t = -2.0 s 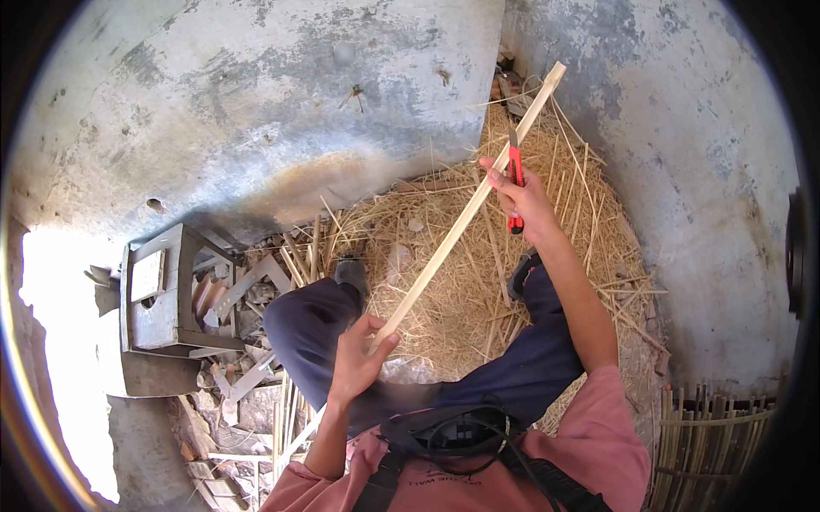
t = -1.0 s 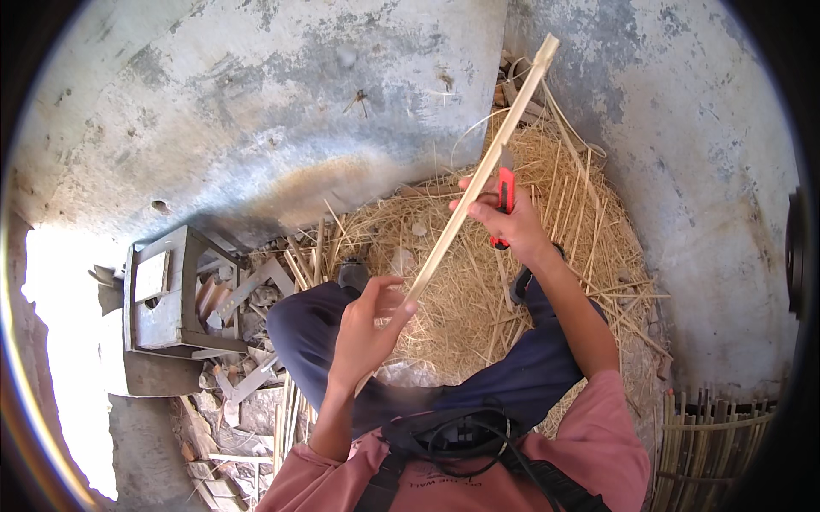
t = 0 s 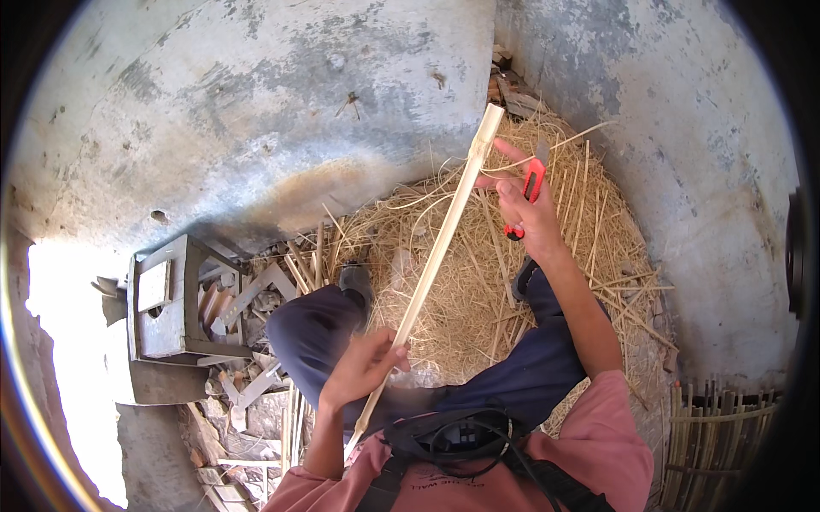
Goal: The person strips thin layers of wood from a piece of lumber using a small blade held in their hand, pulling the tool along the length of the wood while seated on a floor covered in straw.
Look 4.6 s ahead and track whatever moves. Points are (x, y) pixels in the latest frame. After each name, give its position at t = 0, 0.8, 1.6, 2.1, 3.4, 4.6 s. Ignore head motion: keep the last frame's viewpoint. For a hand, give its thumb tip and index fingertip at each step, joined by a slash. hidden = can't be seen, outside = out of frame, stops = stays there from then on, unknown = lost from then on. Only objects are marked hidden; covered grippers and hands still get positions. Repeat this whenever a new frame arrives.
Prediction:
long pale bamboo strip: (432, 266) (430, 257) (439, 231) (442, 233) (457, 216) (448, 214)
red utility knife: (529, 188) (481, 208) (490, 218) (494, 210) (515, 202) (473, 238)
left hand: (403, 348)/(403, 349) (442, 266)/(432, 244) (448, 238)/(440, 240) (466, 224)/(447, 232) (446, 217)/(447, 236) (431, 220)/(429, 229)
right hand: (501, 180)/(489, 161) (466, 208)/(459, 190) (460, 215)/(457, 197) (458, 213)/(463, 189) (510, 197)/(491, 192) (471, 248)/(475, 230)

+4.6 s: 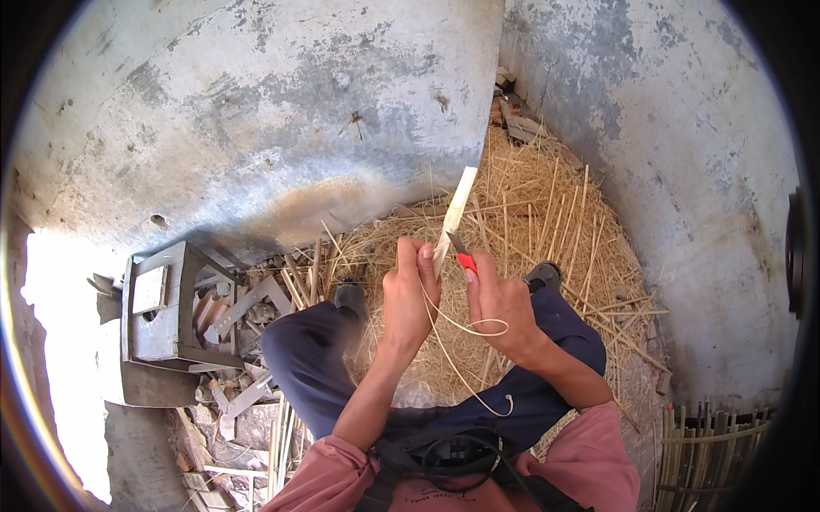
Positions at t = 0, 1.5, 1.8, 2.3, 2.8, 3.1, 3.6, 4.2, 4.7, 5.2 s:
long pale bamboo strip: (445, 241) (446, 238) (449, 240) (448, 240) (454, 241) (455, 242) (454, 241) (454, 243) (452, 247) (460, 250)
red utility knife: (469, 265) (465, 264) (465, 261) (475, 255) (476, 263) (477, 264) (477, 263) (474, 255) (491, 256) (506, 233)
left hand: (428, 246)/(425, 254) (426, 248)/(422, 254) (433, 249)/(427, 255) (432, 247)/(425, 254) (439, 251)/(431, 257) (440, 251)/(434, 256) (441, 254)/(436, 257) (443, 258)/(436, 258) (428, 246)/(427, 253) (438, 248)/(435, 256)
right hand: (466, 275)/(471, 257) (471, 285)/(469, 257) (474, 282)/(473, 261) (475, 269)/(478, 255) (478, 275)/(487, 272) (480, 277)/(489, 275) (481, 277)/(491, 275) (478, 269)/(485, 263) (491, 261)/(496, 257) (482, 226)/(482, 218)

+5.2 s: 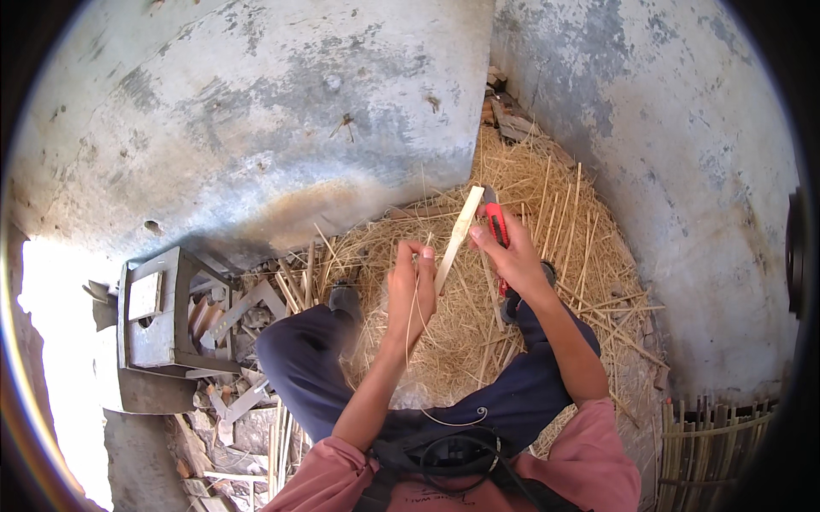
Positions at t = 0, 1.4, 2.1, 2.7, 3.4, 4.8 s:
long pale bamboo strip: (451, 251) (457, 263) (439, 264) (424, 252) (444, 256) (448, 291)
red utility knife: (497, 233) (508, 231) (480, 251) (503, 243) (506, 246) (514, 238)
left hand: (429, 249)/(426, 258) (445, 279)/(425, 262) (451, 280)/(442, 273) (431, 269)/(426, 264) (423, 276)/(407, 254) (441, 244)/(450, 246)
right hand: (472, 226)/(473, 218) (484, 223)/(481, 211) (481, 254)/(465, 242) (486, 248)/(481, 232) (498, 253)/(491, 232) (476, 236)/(471, 216)

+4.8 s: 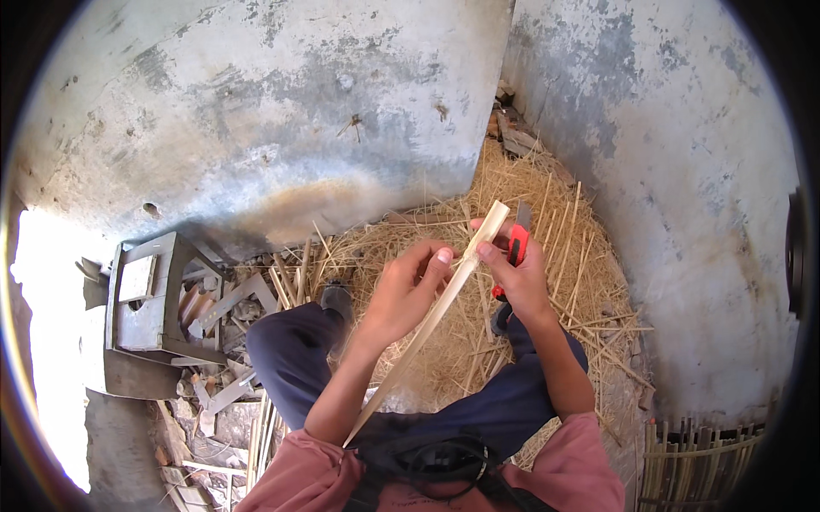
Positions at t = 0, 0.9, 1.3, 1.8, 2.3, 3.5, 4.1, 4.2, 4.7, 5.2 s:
long pale bamboo strip: (447, 297) (455, 282) (456, 283) (457, 280) (441, 273) (443, 273) (444, 275) (446, 276) (447, 282) (451, 286)
red utility knife: (515, 250) (513, 253) (514, 251) (511, 251) (490, 266) (451, 277) (445, 277) (446, 277) (448, 282) (451, 286)
left hand: (445, 250)/(452, 253) (441, 273)/(434, 274) (443, 278)/(437, 276) (442, 282)/(438, 280) (428, 273)/(422, 276) (428, 282)/(425, 282) (426, 287)/(424, 288) (428, 287)/(426, 289) (426, 289)/(427, 292) (430, 294)/(431, 296)
right hand: (479, 245)/(475, 225) (476, 250)/(473, 233) (476, 252)/(473, 234) (474, 253)/(471, 232) (480, 269)/(485, 255) (462, 292)/(465, 284) (458, 292)/(460, 285) (459, 292)/(461, 285) (463, 299)/(466, 292) (465, 301)/(467, 296)

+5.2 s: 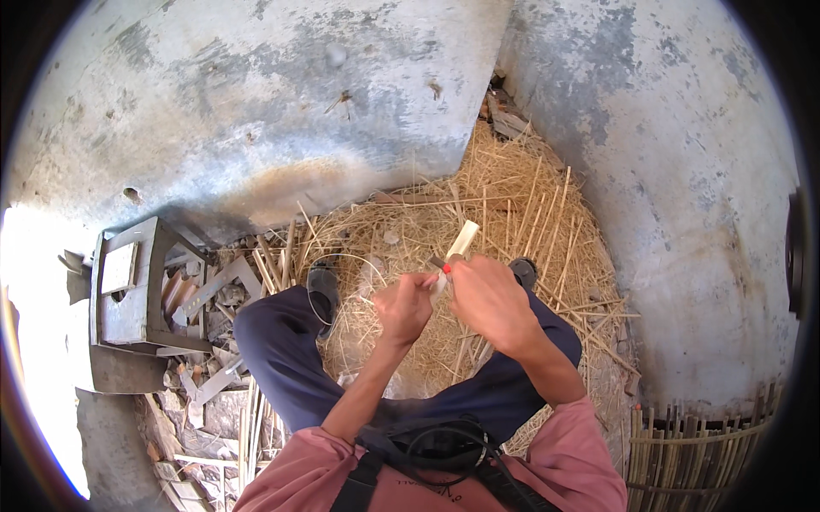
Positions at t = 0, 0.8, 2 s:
red utility knife: (447, 270) (449, 275) (491, 256)
right hand: (461, 285)/(464, 281) (464, 287)/(465, 284) (462, 247)/(468, 247)

